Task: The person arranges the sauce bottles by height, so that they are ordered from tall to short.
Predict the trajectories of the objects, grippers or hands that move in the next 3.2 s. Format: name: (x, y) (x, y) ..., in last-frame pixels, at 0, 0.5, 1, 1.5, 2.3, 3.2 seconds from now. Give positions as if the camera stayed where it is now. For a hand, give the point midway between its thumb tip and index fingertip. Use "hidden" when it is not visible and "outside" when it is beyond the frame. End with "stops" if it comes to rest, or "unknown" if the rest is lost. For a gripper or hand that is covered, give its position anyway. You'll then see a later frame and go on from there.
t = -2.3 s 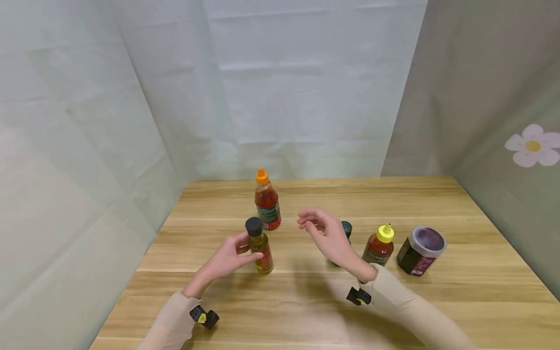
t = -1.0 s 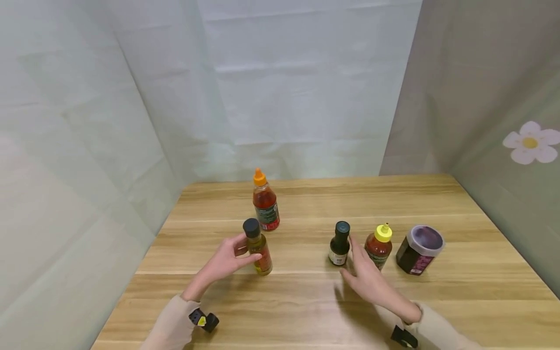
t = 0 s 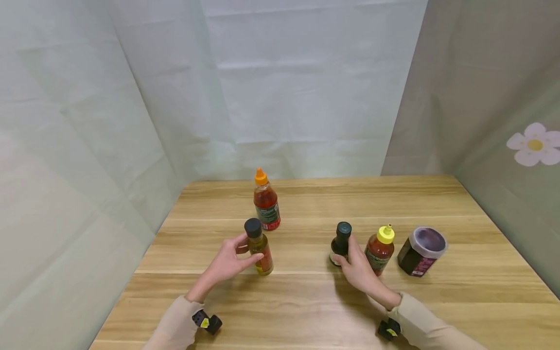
yellow oil bottle with black cap: (259, 248) (262, 243) (269, 238) (278, 229) (288, 217) (297, 207)
left hand: (253, 245) (256, 239) (263, 233) (272, 224) (284, 213) (292, 203)

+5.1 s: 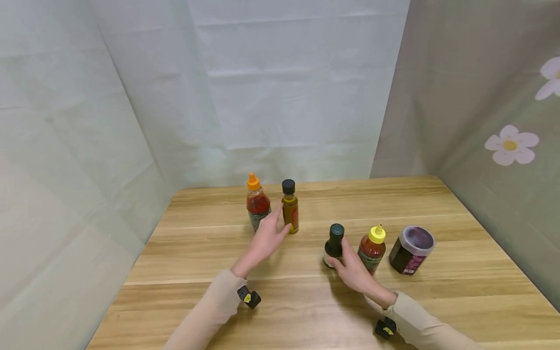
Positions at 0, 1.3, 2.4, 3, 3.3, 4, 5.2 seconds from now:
small red sauce bottle with yellow cap: (371, 251) (371, 251) (371, 251) (371, 251) (371, 251) (371, 251) (367, 236)
left hand: (278, 213) (323, 247) (329, 249) stops
right hand: (320, 249) (321, 248) (326, 249) (336, 255) (345, 252) (375, 233) (356, 228)

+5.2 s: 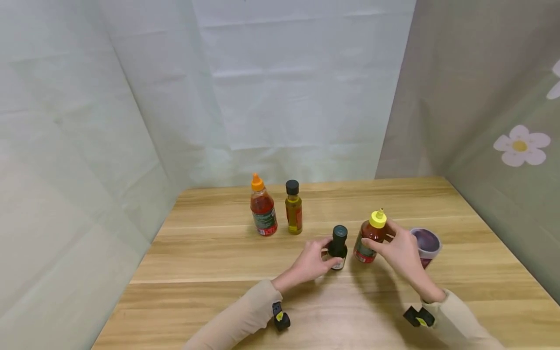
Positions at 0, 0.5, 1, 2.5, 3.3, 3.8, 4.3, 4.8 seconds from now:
small red sauce bottle with yellow cap: (371, 237) (361, 224) (351, 218) (328, 211) stops
right hand: (360, 230) (350, 216) (340, 211) (316, 204) (314, 204) (324, 201) (342, 203) (357, 206)

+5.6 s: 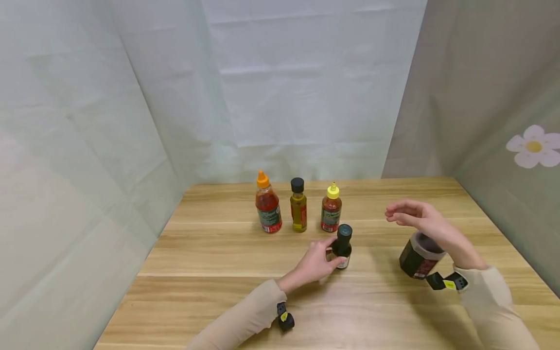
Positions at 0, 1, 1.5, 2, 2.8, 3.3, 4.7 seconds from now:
small dark sauce bottle with dark green cap: (342, 248) (342, 248) (342, 247) (342, 248) (345, 244) (349, 237) (360, 216)
left hand: (336, 248) (336, 249) (336, 250) (337, 250) (339, 245) (344, 240) (353, 215)
right hand: (382, 213) (408, 239) (412, 243) stops

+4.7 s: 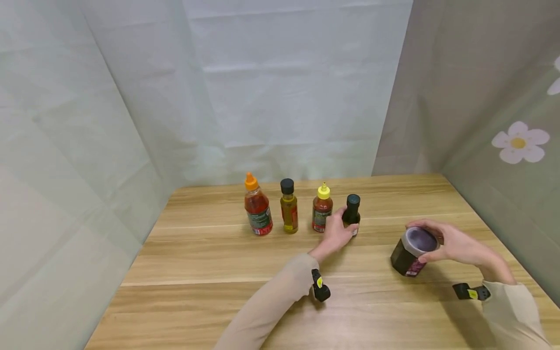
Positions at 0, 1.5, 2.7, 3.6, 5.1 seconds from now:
dark purple jar: (414, 252) (411, 252) (393, 225) (384, 214) (382, 215)
right hand: (405, 243) (403, 243) (383, 214) (374, 203) (375, 203)

